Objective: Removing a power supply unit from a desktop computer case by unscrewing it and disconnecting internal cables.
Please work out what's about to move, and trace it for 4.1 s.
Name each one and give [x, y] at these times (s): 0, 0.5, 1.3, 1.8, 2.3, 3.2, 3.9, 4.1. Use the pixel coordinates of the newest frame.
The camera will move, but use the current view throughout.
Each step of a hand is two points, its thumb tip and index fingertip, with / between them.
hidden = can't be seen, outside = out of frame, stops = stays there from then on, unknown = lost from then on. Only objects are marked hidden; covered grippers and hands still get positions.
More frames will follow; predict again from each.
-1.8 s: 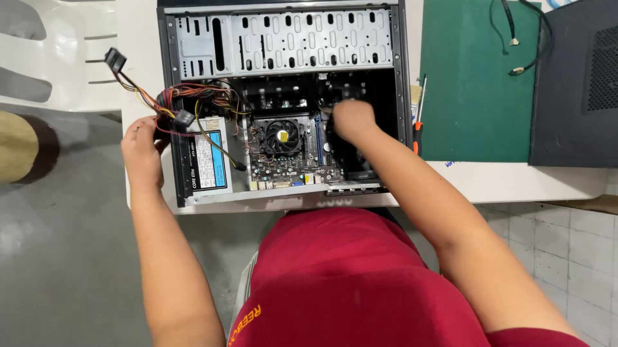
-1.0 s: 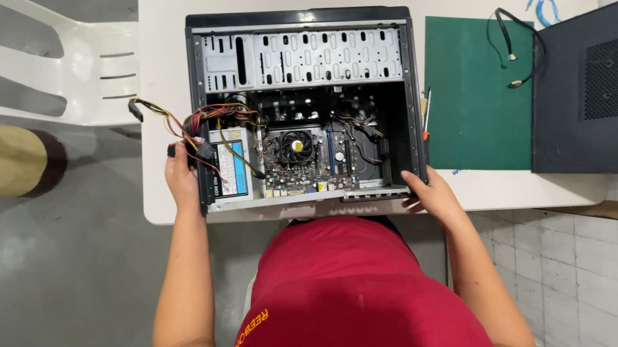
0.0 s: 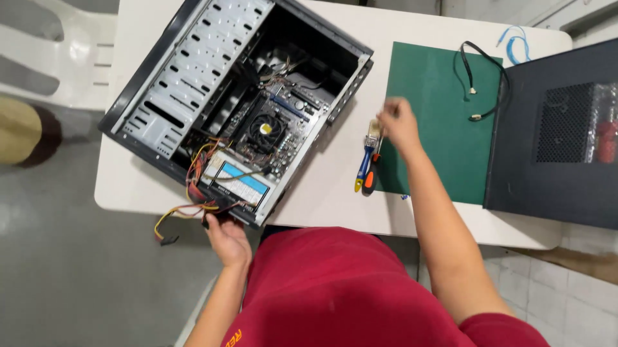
open black computer case: [239, 104] [249, 111] [245, 117] stops
orange and black screwdriver: [373, 169] [377, 164] [337, 217] [340, 221] [340, 223] [342, 220] [341, 218] [337, 222]
left hand: [206, 213]/[206, 200] [242, 194]/[215, 199] [303, 220]/[303, 216] [308, 194]/[318, 196] [302, 190]/[316, 191] [305, 191]/[312, 191] [300, 188]/[304, 188] [300, 189]/[305, 187]
right hand: [377, 113]/[385, 107] [373, 178]/[376, 182] [348, 230]/[345, 226] [356, 230]/[347, 227] [362, 233]/[353, 248] [368, 233]/[354, 229] [358, 244]/[361, 223] [350, 242]/[346, 231]

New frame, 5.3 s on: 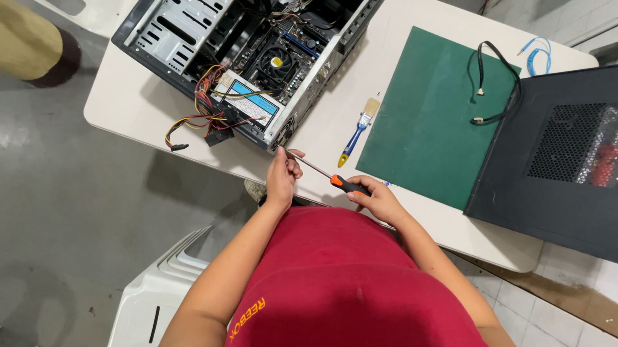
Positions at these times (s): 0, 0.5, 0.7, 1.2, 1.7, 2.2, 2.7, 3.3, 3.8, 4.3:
left hand: [279, 146]/[303, 154] [279, 143]/[298, 149] [279, 145]/[297, 151] [280, 145]/[297, 149] [281, 146]/[296, 150] [287, 145]/[298, 152] stops
right hand: [346, 195]/[344, 182] [342, 192]/[340, 180] [341, 193]/[340, 180] [341, 192]/[339, 179] [340, 193]/[339, 179] [358, 184]/[344, 181] [348, 199]/[351, 178] [371, 173]/[352, 177] [374, 174]/[357, 174] [365, 180]/[351, 184]

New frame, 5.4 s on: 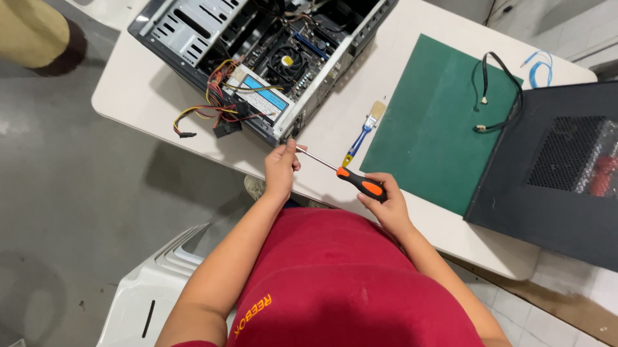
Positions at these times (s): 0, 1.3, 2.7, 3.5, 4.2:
right hand: [360, 196]/[369, 175] [364, 195]/[368, 176] [365, 194]/[366, 181] [365, 192]/[381, 169] [387, 175]/[370, 170]

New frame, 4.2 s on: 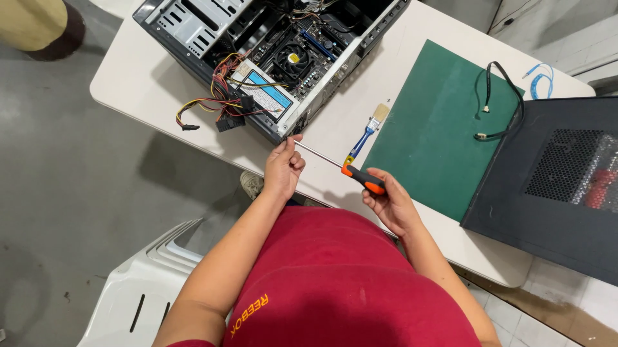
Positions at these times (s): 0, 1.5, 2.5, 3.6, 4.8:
orange and black screwdriver: [343, 169] [366, 176] [375, 164] [320, 140] [320, 140]
blue-handled paintbrush: [368, 134] [368, 134] [368, 134] [357, 141] [346, 140]
left hand: [292, 136]/[301, 135] [293, 139]/[321, 138] [300, 164]/[305, 160] [292, 168]/[301, 164] [292, 172]/[302, 167]
right hand: [388, 176]/[371, 170] [391, 192]/[391, 181] [386, 186]/[392, 180] [350, 147]/[359, 155] [366, 114]/[373, 114]

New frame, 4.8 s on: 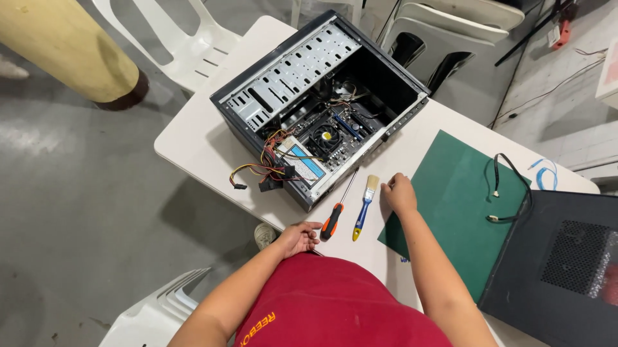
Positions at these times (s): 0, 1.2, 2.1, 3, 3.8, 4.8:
small screws: hidden [393, 216] hidden hidden hidden [435, 158]
left hand: [311, 228]/[321, 225] [313, 222]/[321, 221] [368, 232]/[379, 222] [348, 233]/[354, 232] [345, 207]/[356, 202] [258, 149]/[259, 146]
right hand: [384, 184]/[390, 184] [389, 207]/[390, 204] [362, 217]/[356, 220] [443, 168]/[438, 167] [428, 148]/[430, 139] [275, 167]/[294, 127]

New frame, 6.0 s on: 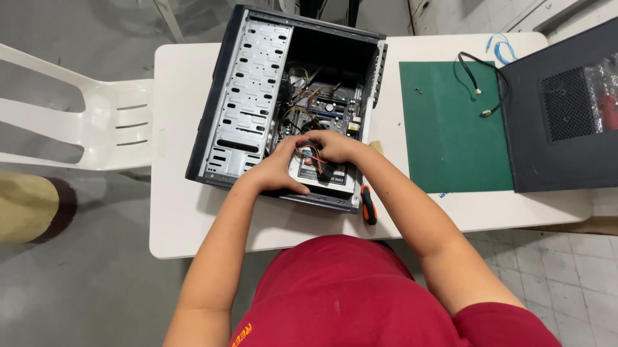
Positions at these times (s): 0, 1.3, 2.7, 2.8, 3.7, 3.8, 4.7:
grey power supply with cables: [323, 169] [320, 167] [329, 144] [337, 142] hidden hidden [496, 140]
left hand: [306, 196]/[307, 141] [315, 164]/[307, 144] [263, 100]/[276, 84] [259, 95]/[269, 79] [460, 103]/[472, 40] [472, 109]/[490, 58] [462, 142]/[445, 155]
right hand: [305, 163]/[299, 143] [311, 193]/[303, 134] [321, 163]/[297, 102] [331, 158]/[302, 87] unknown

